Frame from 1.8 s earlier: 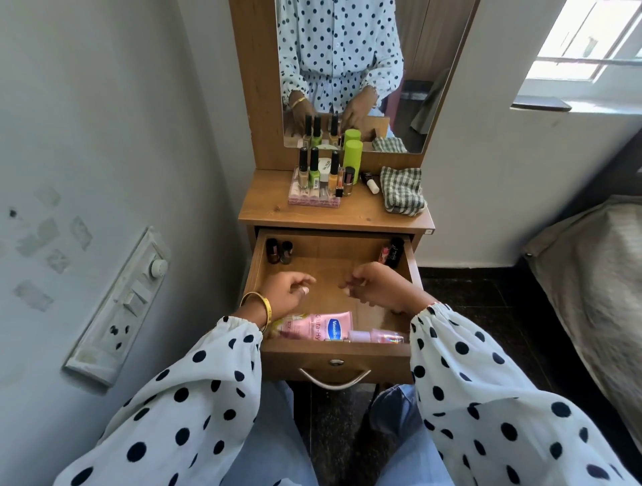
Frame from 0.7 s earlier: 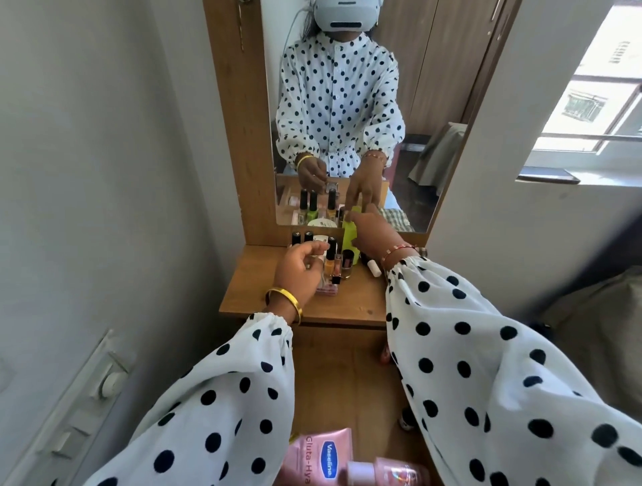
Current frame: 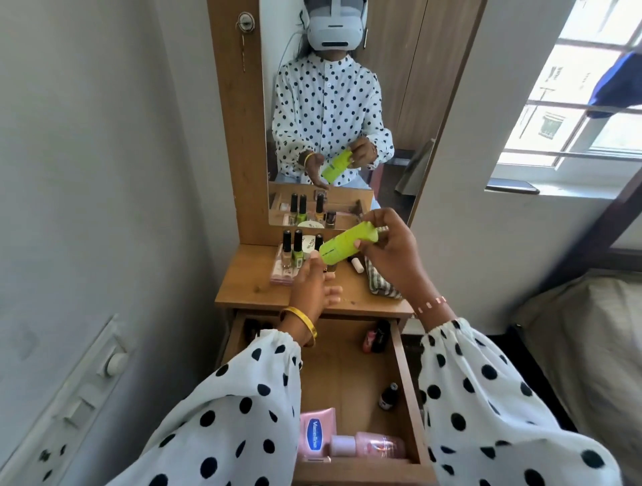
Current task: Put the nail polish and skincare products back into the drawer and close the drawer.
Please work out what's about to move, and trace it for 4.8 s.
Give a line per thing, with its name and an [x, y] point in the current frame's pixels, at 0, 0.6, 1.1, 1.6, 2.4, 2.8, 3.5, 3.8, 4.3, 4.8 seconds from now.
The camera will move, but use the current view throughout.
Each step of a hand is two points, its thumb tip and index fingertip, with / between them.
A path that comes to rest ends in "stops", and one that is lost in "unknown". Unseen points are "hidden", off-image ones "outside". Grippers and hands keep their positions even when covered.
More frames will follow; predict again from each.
lime green bottle: [348, 243] [344, 330] [366, 376] [391, 409] [390, 422] [387, 415] stops
left hand: [315, 252]/[325, 256] [307, 307]/[330, 321] [344, 368]/[354, 365] [331, 386]/[342, 384] [330, 388]/[344, 389] [313, 374]/[327, 375] [281, 274]/[286, 270] [280, 242]/[278, 233] [286, 239]/[285, 230] [270, 242]/[268, 232]
right hand: [355, 244]/[363, 221] [350, 317]/[352, 309] [367, 353]/[371, 350] [386, 404]/[389, 375] [389, 411]/[388, 386] [351, 367]/[353, 357] [325, 254]/[326, 252] [307, 226]/[303, 212] [302, 232]/[297, 228] [291, 237]/[290, 231]

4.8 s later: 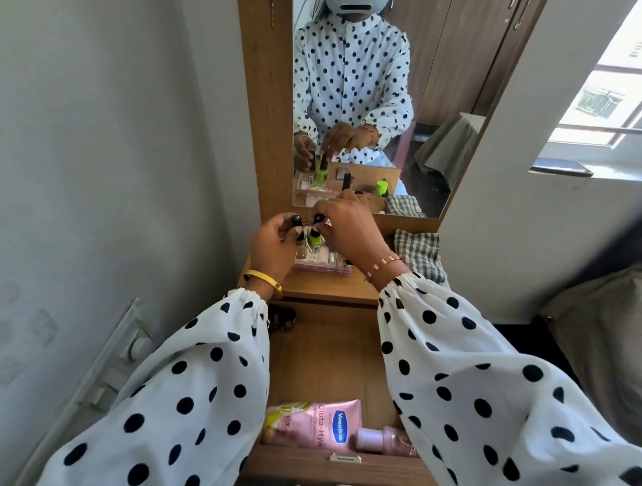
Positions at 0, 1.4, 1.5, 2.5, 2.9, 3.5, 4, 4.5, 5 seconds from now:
beige nail polish with tall black cap: [299, 235] [269, 331] [269, 331] hidden hidden hidden hidden hidden hidden
green nail polish with black cap: [316, 233] [280, 335] [279, 335] hidden hidden hidden hidden hidden hidden
small glitter nail polish: [361, 247] [361, 247] [361, 247] [361, 247] [361, 247] [365, 245] [374, 247] [387, 250] [387, 249]
left hand: [295, 226]/[294, 215] [260, 323]/[267, 311] [260, 320]/[267, 309] [296, 281]/[299, 263] [329, 228]/[333, 214] [347, 233]/[349, 222] [340, 229]/[341, 218] [338, 232]/[336, 219] [338, 240]/[334, 228]
right hand: [319, 221]/[318, 214] [287, 324]/[280, 318] [284, 324]/[278, 319] [328, 259]/[327, 254] [381, 238]/[376, 227] [370, 244]/[363, 235] [378, 251]/[377, 239] [388, 253]/[390, 240] [391, 249]/[396, 236]

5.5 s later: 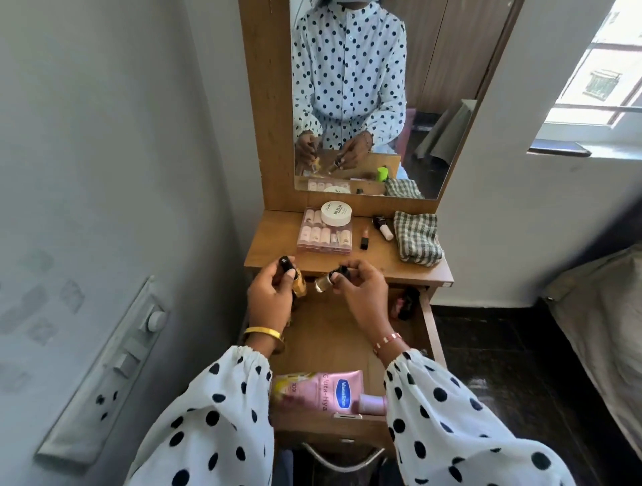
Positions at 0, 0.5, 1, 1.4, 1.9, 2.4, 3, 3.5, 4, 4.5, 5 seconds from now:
orange nail polish with black cap: [294, 278] [271, 299] [278, 303] [291, 310] [310, 308] [295, 313] hidden hidden hidden hidden hidden
small glitter nail polish: [330, 280] [313, 296] [304, 299] hidden hidden hidden hidden hidden hidden hidden hidden
peach lipstick with black base: [365, 238] [365, 238] [365, 238] [365, 238] [365, 238] [365, 238] [365, 238] [356, 241] [347, 244] [334, 251] [326, 260]
left hand: [290, 270]/[288, 258] [267, 295]/[263, 284] [275, 300]/[272, 287] [292, 305]/[292, 295] [270, 304]/[275, 288] [266, 302]/[273, 288] [298, 291]/[305, 279] [334, 246]/[339, 235] [341, 232]/[340, 232] [329, 240]/[327, 236] [320, 249]/[319, 244]
right hand: [334, 276]/[339, 264] [316, 301]/[317, 286] [309, 302]/[308, 287] [297, 306]/[289, 290] [319, 301]/[311, 291] [302, 304]/[294, 293] [344, 257]/[340, 253] [370, 246]/[369, 249] [352, 248]/[351, 243] [390, 220]/[390, 223] [376, 226]/[384, 227]

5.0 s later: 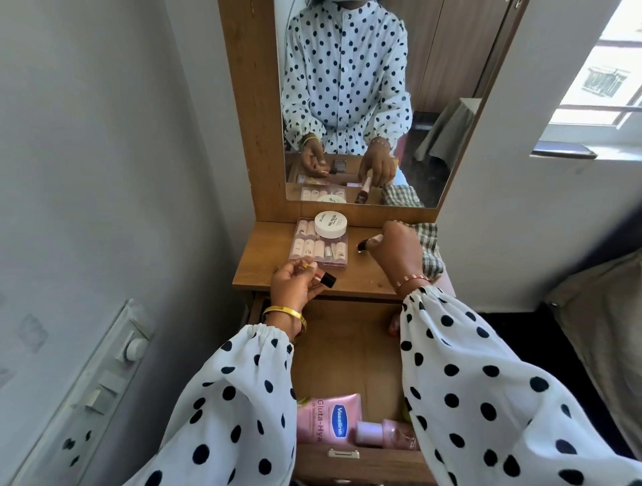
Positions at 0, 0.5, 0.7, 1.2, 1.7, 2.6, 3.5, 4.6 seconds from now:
peach lipstick with black base: [321, 276] [265, 330] [266, 337] [271, 341] [280, 339] [357, 358] [406, 333] [406, 337]
dark nail polish with pale pink cap: [369, 243] [325, 303] [318, 325] [303, 329] stops
left hand: [314, 264]/[313, 258] [260, 326]/[258, 310] [260, 336]/[261, 320] [262, 336]/[263, 318] [270, 335]/[272, 320] [331, 354]/[334, 349] [363, 364]/[372, 364] [361, 366]/[369, 368]
right hand: [374, 237]/[383, 238] [331, 297]/[330, 288] [325, 321]/[321, 315] [309, 324]/[304, 322] [286, 354]/[287, 340] [366, 357]/[361, 342] [421, 335]/[413, 329] [421, 330]/[406, 328]

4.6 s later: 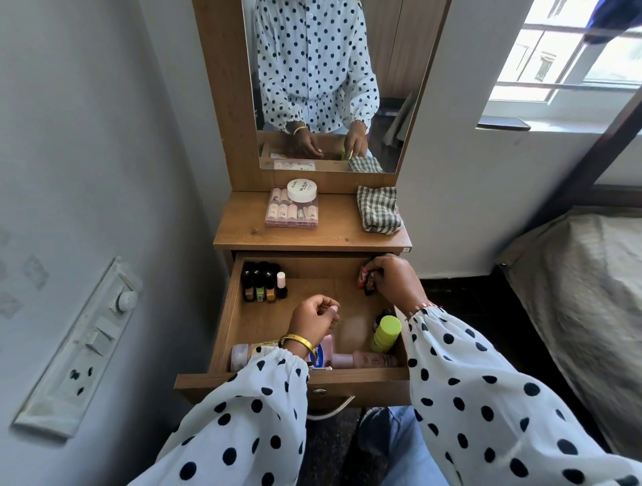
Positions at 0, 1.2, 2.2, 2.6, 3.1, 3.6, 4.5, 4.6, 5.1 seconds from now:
round white nail wipes jar: [302, 190] [303, 199] [292, 245] [288, 298] [260, 317] stops
clear box of pink tubes: [292, 208] [292, 208] [292, 208] [292, 208] [292, 208] [292, 208] [291, 206] [294, 211] [306, 229]
left hand: [332, 306]/[339, 307] [277, 206]/[280, 201] [278, 240]/[279, 236] [237, 279]/[246, 272] [231, 292]/[230, 277] [230, 294]/[234, 279] [264, 230]/[263, 216] [264, 231]/[264, 220] [278, 238]/[280, 239]
right hand: [382, 273]/[369, 274] [302, 198]/[309, 195] [299, 231]/[299, 238] [295, 287]/[297, 292] [263, 319]/[267, 320] [268, 317]/[268, 317] [299, 232]/[301, 210] [301, 234]/[304, 215] [323, 236]/[340, 226]

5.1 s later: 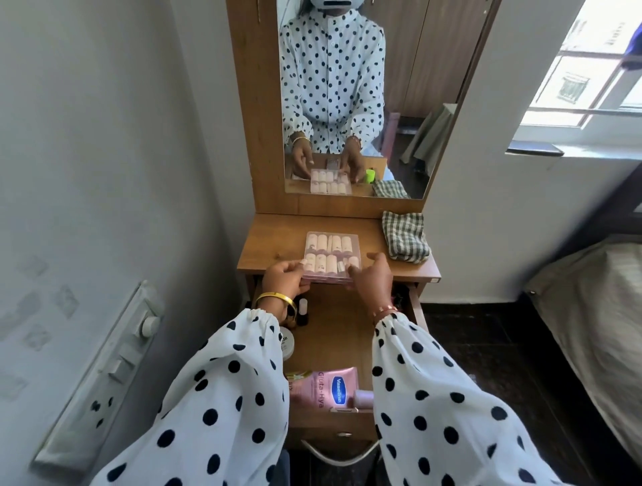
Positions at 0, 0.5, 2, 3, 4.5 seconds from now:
clear box of pink tubes: [331, 257] [350, 300] [341, 329] [344, 313] [344, 313]
wooden drawer: [336, 353] [336, 353] [336, 353] [344, 360] [339, 299]
left hand: [303, 265]/[304, 265] [319, 319]/[319, 306] [320, 342]/[322, 332] [335, 401]/[338, 382] [332, 336]/[333, 316]
right hand: [349, 265]/[366, 253] [370, 316]/[376, 296] [362, 343]/[365, 335] [351, 419]/[356, 397] [347, 345]/[351, 332]

